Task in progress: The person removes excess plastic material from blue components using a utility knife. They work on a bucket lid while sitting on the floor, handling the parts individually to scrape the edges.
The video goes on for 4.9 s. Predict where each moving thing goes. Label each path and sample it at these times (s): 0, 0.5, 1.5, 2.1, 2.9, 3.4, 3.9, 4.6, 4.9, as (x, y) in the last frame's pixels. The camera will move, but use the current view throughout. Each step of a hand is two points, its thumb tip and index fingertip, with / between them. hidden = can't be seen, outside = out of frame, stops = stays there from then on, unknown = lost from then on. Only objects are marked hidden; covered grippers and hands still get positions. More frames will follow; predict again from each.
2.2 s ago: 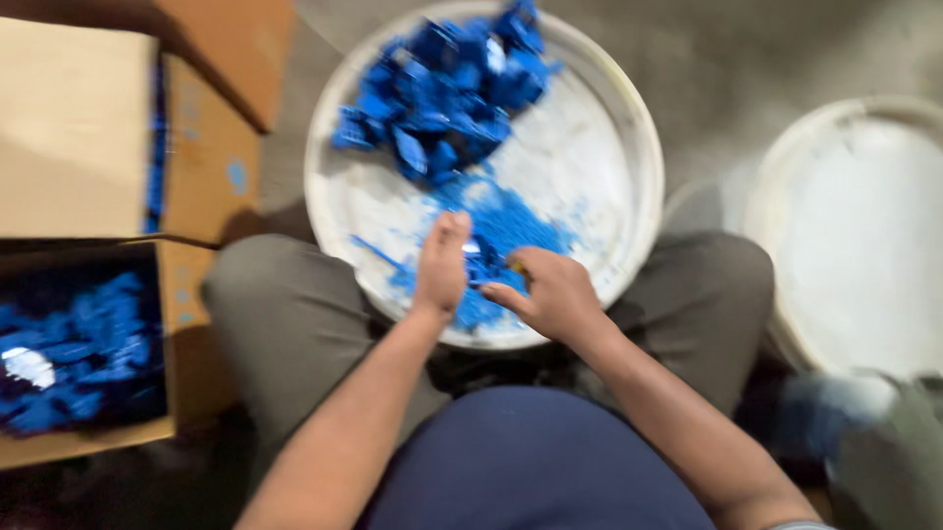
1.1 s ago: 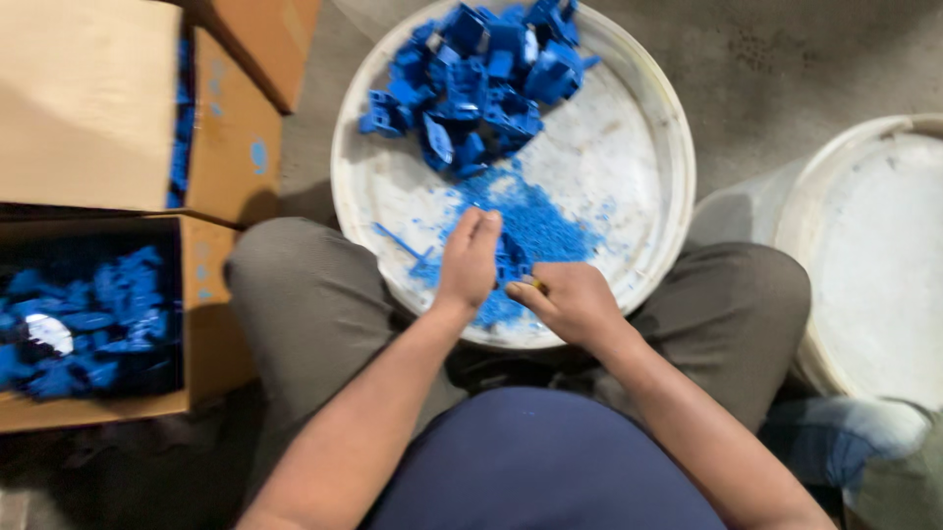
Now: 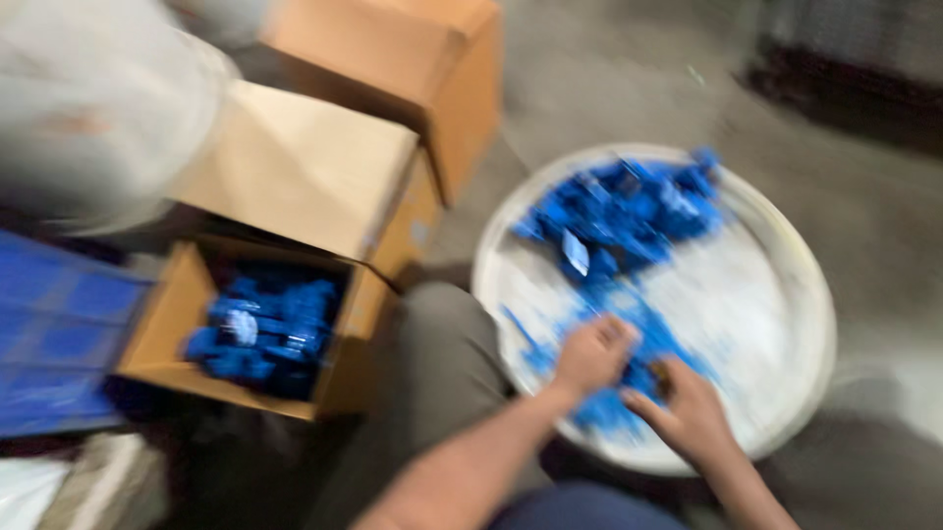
blue plastic housing: (637, 371) (599, 364) stops
yellow utility knife: (663, 383) (629, 365) (625, 387) (646, 360) (634, 365) (634, 360) (629, 365) (630, 362) (627, 372)
left hand: (637, 324)/(630, 330) (607, 331)/(607, 335) (608, 329)/(607, 332) (597, 313)/(601, 341) (605, 322)/(601, 347) (605, 321)/(599, 346) (607, 322)/(601, 348) (606, 321)/(600, 349) (607, 323)/(596, 353)
right hand: (617, 392)/(648, 366) (587, 401)/(625, 371) (586, 392)/(637, 408) (616, 365)/(631, 359) (598, 378)/(633, 378) (598, 377)/(631, 371) (596, 377)/(629, 378) (597, 377)/(629, 376) (596, 375)/(627, 391)

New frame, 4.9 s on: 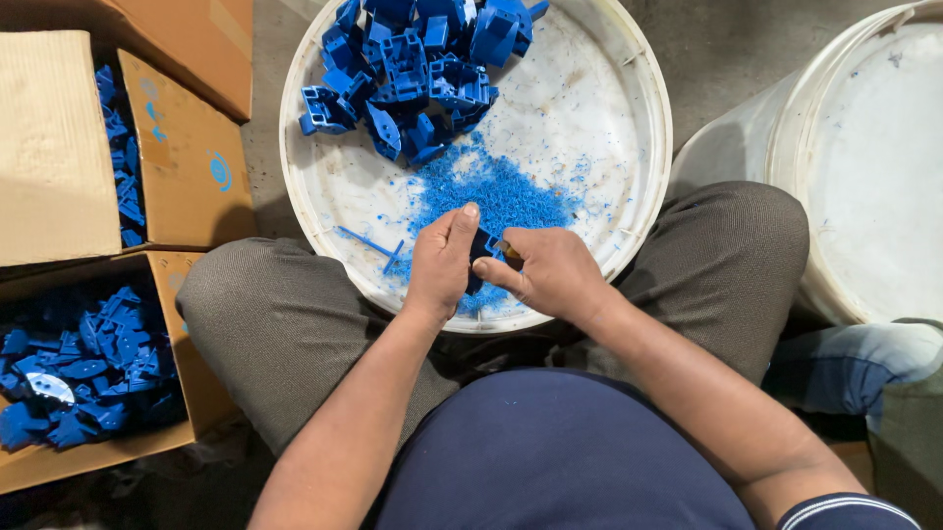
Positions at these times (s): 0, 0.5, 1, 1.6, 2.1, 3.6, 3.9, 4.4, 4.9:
blue plastic housing: (482, 250) (482, 242) (483, 242) (513, 234) (464, 236) (487, 242) (486, 252) (467, 248) (508, 253)
yellow utility knife: (510, 252) (509, 240) (509, 249) (540, 236) (511, 233) (533, 235) (522, 241) (494, 234) (533, 245)
left hand: (470, 207)/(473, 244) (459, 207)/(465, 242) (467, 207)/(468, 240) (504, 211)/(497, 229) (480, 222)/(474, 214) (482, 201)/(483, 221) (480, 202)/(479, 225) (469, 203)/(466, 225) (506, 208)/(502, 228)
right hand: (476, 270)/(518, 269) (478, 271)/(513, 244) (480, 267)/(516, 257) (510, 244)/(526, 239) (491, 268)/(518, 248) (502, 272)/(519, 212) (481, 289)/(503, 214) (467, 295)/(499, 238) (488, 300)/(530, 256)

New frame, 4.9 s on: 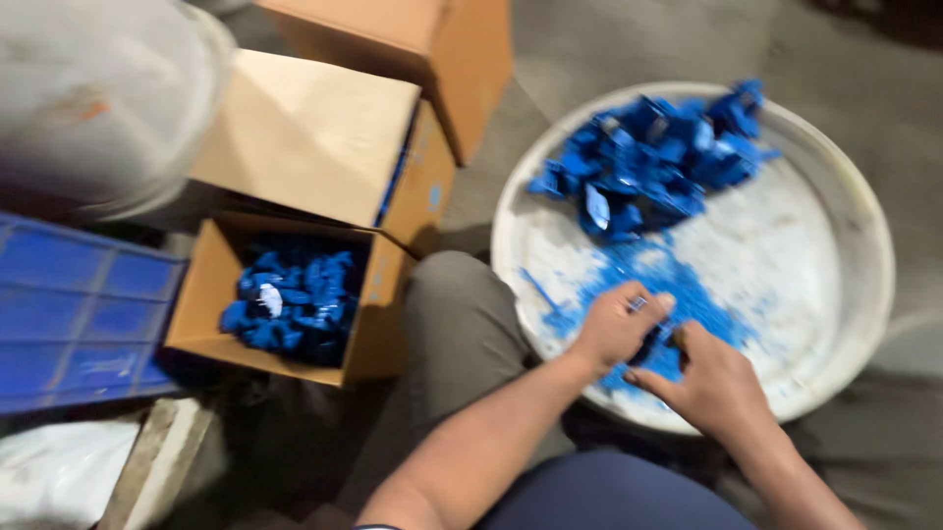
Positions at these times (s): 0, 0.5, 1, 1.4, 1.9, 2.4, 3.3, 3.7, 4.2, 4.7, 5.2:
blue plastic housing: (648, 339) (619, 319) (621, 316) (618, 318) (619, 321) (619, 314) (625, 301) (626, 298) (628, 326) (616, 306) (620, 310)
yellow utility knife: (681, 340) (646, 324) (680, 351) (647, 326) (646, 326) (674, 354) (654, 331) (661, 330) (673, 316) (655, 340) (656, 328)
left hand: (662, 298)/(649, 314) (639, 288)/(625, 304) (634, 279)/(619, 301) (633, 279)/(621, 300) (633, 280)/(622, 300) (628, 274)/(620, 295) (607, 266)/(616, 272) (615, 265)/(620, 274) (639, 285)/(629, 306) (617, 265)/(607, 289) (622, 265)/(612, 290)
right hand: (619, 374)/(672, 350) (606, 358)/(653, 338) (599, 354)/(638, 337) (600, 354)/(646, 333) (601, 351)/(647, 334) (599, 351)/(646, 355) (621, 325)/(647, 342) (643, 321)/(651, 332) (656, 306)/(662, 312) (628, 349)/(645, 333) (611, 342)/(643, 327)

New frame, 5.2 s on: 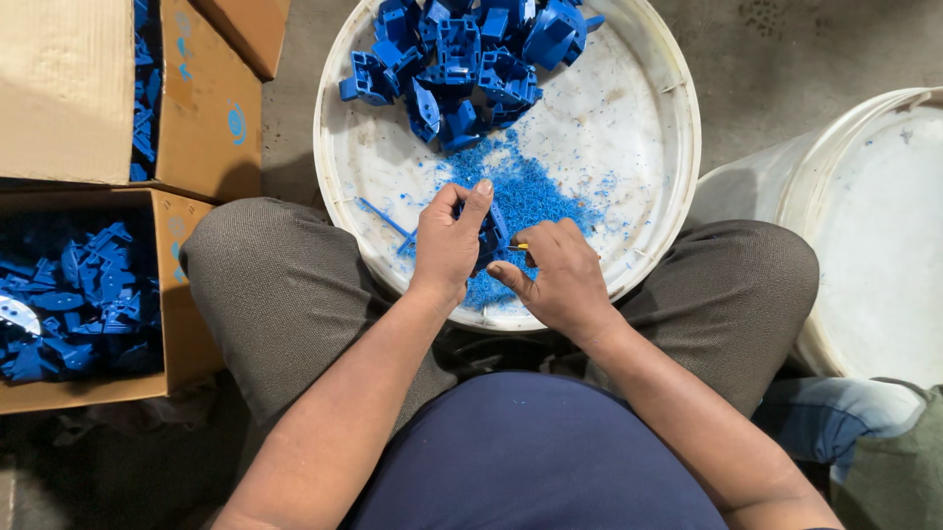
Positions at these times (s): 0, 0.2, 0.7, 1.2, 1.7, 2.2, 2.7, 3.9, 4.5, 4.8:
blue plastic housing: (491, 234) (491, 234) (491, 235) (495, 242) (494, 243) (491, 240) (493, 243) (450, 225) (461, 239) (461, 238)
yellow utility knife: (529, 247) (529, 248) (527, 251) (554, 249) (554, 255) (539, 262) (541, 240) (505, 311) (494, 270) (494, 272)
left hand: (484, 183)/(480, 214) (485, 185)/(481, 215) (490, 186)/(482, 217) (502, 193)/(486, 222) (505, 193)/(493, 221) (494, 191)/(490, 217) (494, 199)/(487, 224) (432, 188)/(430, 203) (445, 205)/(441, 219) (446, 204)/(443, 219)
right hand: (486, 272)/(517, 248) (487, 272)/(517, 248) (486, 272)/(515, 246) (484, 281)/(523, 257) (483, 285)/(531, 272) (498, 270)/(513, 255) (520, 242)/(522, 242) (503, 286)/(483, 281) (505, 279)/(485, 267) (505, 278)/(486, 265)

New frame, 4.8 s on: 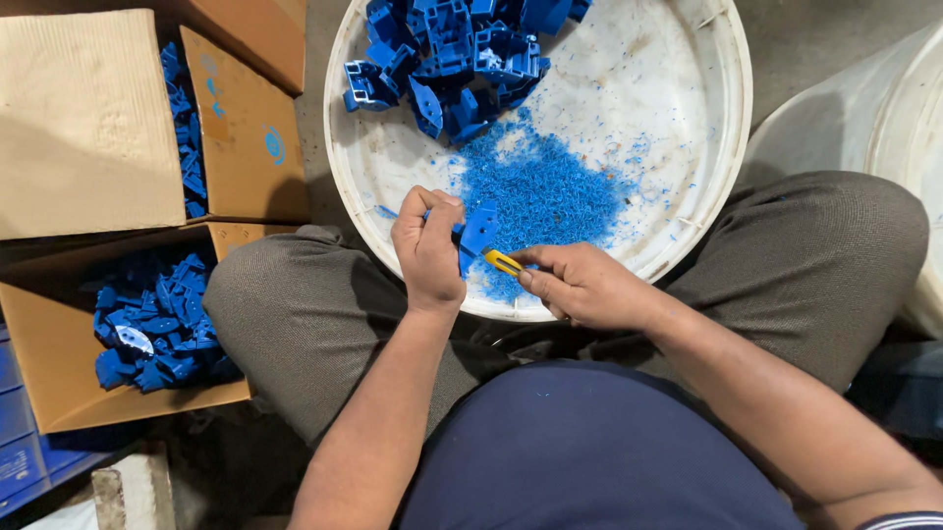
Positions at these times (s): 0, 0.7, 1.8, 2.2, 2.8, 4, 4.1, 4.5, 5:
blue plastic housing: (471, 237) (470, 224) (471, 227) (472, 224) (485, 216) (471, 228) (471, 229) (471, 230) (469, 222)
yellow utility knife: (513, 268) (511, 239) (505, 254) (529, 244) (527, 223) (509, 255) (506, 256) (525, 257) (535, 240)
left hand: (452, 203)/(449, 220) (445, 195)/(441, 219) (447, 193)/(443, 221) (448, 192)/(444, 216) (470, 193)/(471, 184) (462, 204)/(452, 213) (464, 204)/(454, 213) (463, 207)/(452, 214) (459, 200)/(454, 206)
right hand: (523, 275)/(506, 260) (519, 259)/(505, 224) (513, 266)/(510, 255) (529, 265)/(541, 266) (536, 245)/(525, 217) (521, 274)/(509, 256) (518, 274)/(508, 258) (533, 277)/(528, 274) (532, 263)/(531, 265)

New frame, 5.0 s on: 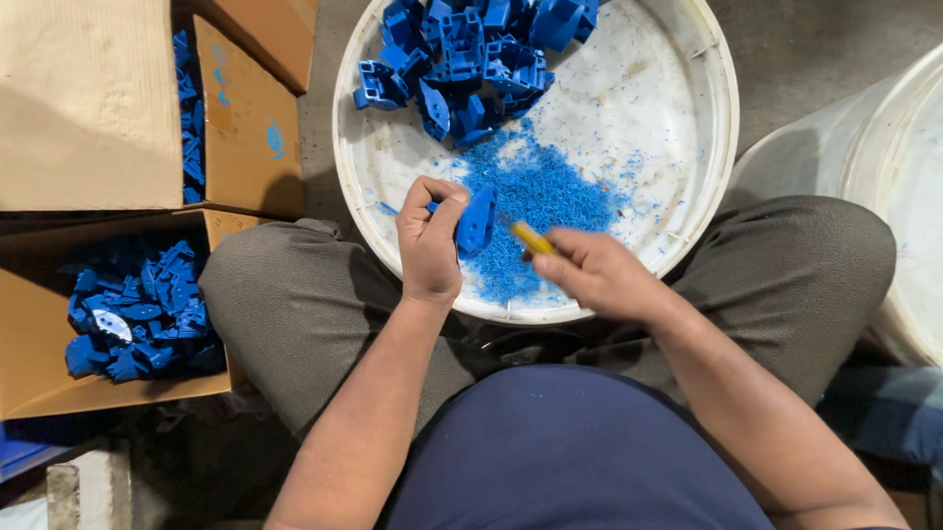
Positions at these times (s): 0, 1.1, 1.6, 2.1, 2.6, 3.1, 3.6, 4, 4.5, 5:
blue plastic housing: (471, 221) (496, 241) (499, 243) (497, 236) stops
yellow utility knife: (535, 241) (526, 260) (524, 262) (526, 250) (528, 250) (529, 243) (545, 241) stops
left hand: (463, 199)/(458, 205) (519, 284)/(518, 228) (524, 288)/(522, 235) (538, 270)/(520, 228) (543, 272)/(521, 228) (553, 258)/(515, 216) (543, 256)/(517, 209) (541, 268)/(521, 218) (545, 259)/(518, 215) (523, 249)/(506, 207)
right hand: (532, 264)/(530, 266) (532, 270)/(533, 250) (533, 271)/(536, 254) (536, 262)/(536, 249) (536, 263)/(536, 247) (539, 257)/(538, 243) (550, 250)/(549, 241) (545, 254)/(545, 246) (546, 251)/(547, 244) (545, 246)/(551, 251)

